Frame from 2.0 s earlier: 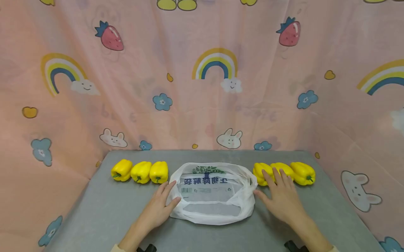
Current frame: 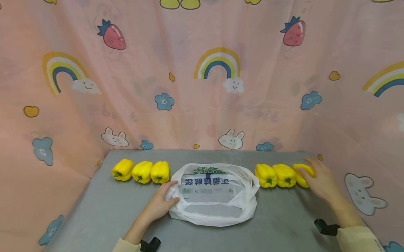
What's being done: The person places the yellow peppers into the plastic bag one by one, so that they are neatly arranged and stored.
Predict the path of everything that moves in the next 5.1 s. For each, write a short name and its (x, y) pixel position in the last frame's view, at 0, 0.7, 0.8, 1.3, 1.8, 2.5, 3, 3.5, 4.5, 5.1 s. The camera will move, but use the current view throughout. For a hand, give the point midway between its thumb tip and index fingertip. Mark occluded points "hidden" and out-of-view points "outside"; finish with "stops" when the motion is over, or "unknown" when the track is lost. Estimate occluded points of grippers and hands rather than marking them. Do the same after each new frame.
yellow bell pepper: (304, 174) (305, 175) (305, 175) (306, 176) (307, 177) (307, 169) (290, 164) (270, 164) (235, 169) (215, 172)
right hand: (304, 162) (311, 166) (310, 167) (311, 170) (312, 172) (312, 165) (295, 162) (275, 162) (239, 167) (219, 170)

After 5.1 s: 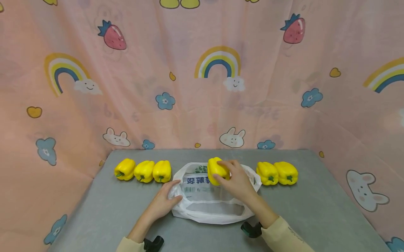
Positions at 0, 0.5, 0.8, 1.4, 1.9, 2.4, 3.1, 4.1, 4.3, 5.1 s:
yellow bell pepper: (217, 171) (206, 175) (200, 178) (195, 178) stops
right hand: (221, 169) (209, 172) (202, 173) (197, 172) (197, 172) (199, 173) (215, 172) (255, 166) (263, 165) (288, 159)

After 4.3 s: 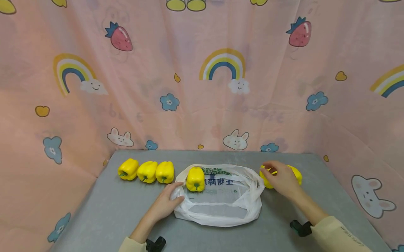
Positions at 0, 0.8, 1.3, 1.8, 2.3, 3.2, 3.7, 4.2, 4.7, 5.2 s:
yellow bell pepper: (295, 175) (295, 175) (295, 175) (289, 176) (290, 176) (293, 169) (289, 165) (276, 162) (261, 164) (250, 166)
right hand: (267, 167) (292, 162) (294, 165) (291, 169) (293, 169) (297, 162) (293, 158) (281, 156) (266, 158) (253, 160)

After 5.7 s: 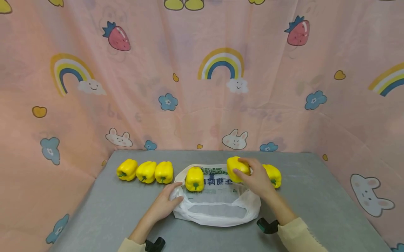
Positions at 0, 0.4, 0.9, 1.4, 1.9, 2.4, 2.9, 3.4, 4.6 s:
yellow bell pepper: (238, 169) (231, 173) (221, 177) (216, 179) (212, 179) stops
right hand: (241, 164) (235, 167) (225, 170) (218, 171) (215, 172) (216, 173) (225, 169) (242, 164) (276, 160)

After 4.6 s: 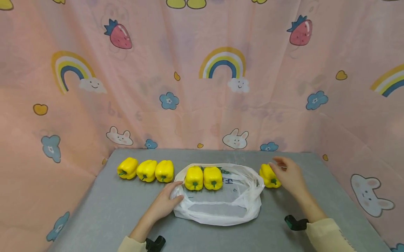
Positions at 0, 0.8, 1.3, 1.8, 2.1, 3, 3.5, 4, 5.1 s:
yellow bell pepper: (270, 176) (269, 176) (270, 176) (271, 177) (271, 174) (270, 165) (262, 164) (251, 165) (235, 175)
right hand: (276, 160) (276, 166) (275, 169) (276, 169) (276, 167) (278, 159) (270, 157) (258, 159) (241, 168)

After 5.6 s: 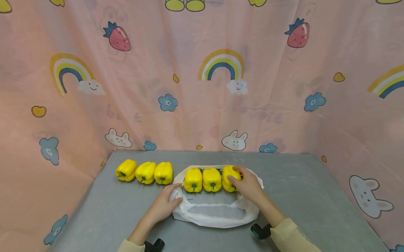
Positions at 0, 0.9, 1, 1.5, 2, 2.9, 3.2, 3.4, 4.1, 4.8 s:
right hand: (236, 171) (238, 171) (239, 170) (249, 167) (260, 173) (253, 185) stops

